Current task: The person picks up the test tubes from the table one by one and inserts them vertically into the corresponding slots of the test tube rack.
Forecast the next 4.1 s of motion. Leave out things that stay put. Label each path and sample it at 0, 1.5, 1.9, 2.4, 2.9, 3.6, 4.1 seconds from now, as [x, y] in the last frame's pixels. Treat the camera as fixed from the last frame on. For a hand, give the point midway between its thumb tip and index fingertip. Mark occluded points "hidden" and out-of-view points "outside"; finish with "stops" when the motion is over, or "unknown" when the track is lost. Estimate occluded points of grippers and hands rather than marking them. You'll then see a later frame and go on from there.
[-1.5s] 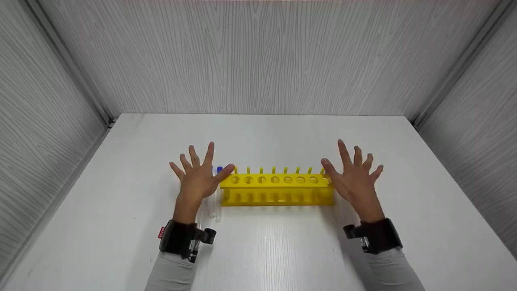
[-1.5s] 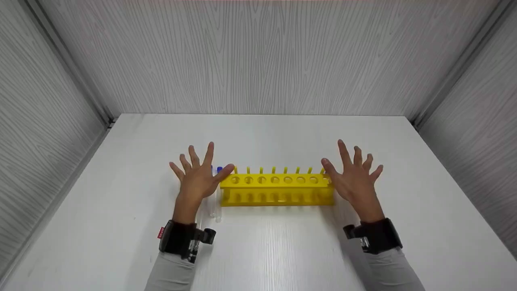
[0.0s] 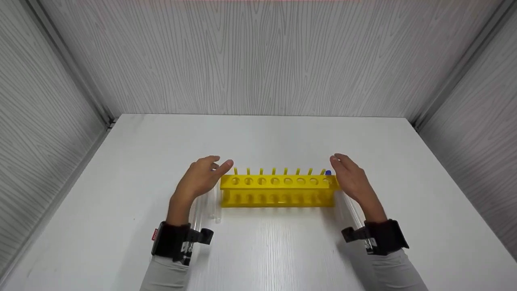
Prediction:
left hand: [222, 156] [225, 172] stops
right hand: [331, 152] [325, 172] stops

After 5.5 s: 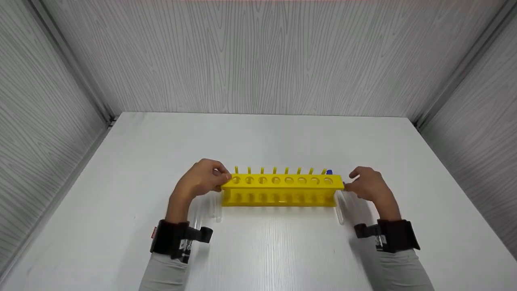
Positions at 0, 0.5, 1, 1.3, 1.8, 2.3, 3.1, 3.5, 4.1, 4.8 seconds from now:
clear test tube with blue cap: [351, 209] [351, 209] [351, 209] [351, 209] [353, 209] [353, 208] [353, 200] [353, 195] [352, 188] [351, 183]
right hand: [343, 179] [343, 188] [344, 194] [344, 194] [345, 195] [344, 193] [344, 186] [345, 177] [348, 167] [348, 166]

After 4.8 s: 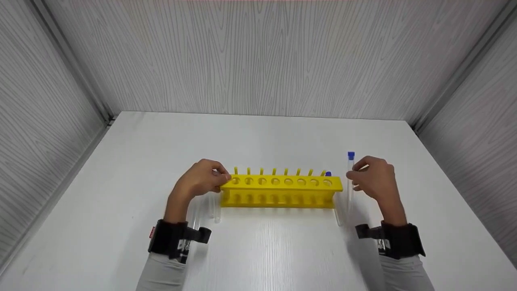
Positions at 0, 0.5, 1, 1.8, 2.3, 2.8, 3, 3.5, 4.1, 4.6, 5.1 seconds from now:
clear test tube with blue cap: [350, 185] [349, 181] [346, 174] [348, 161] [344, 163] [338, 171] [337, 174] [333, 177] [331, 180] stops
right hand: [347, 168] [347, 165] [345, 161] [350, 150] [345, 153] [339, 161] [337, 164] [332, 168] [329, 171] stops

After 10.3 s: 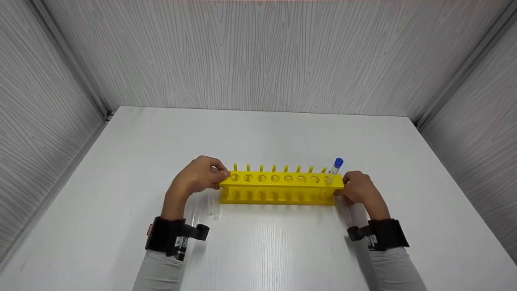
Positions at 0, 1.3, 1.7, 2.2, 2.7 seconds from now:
clear test tube with blue cap: hidden [342, 195] [344, 193] [347, 189] [351, 185]

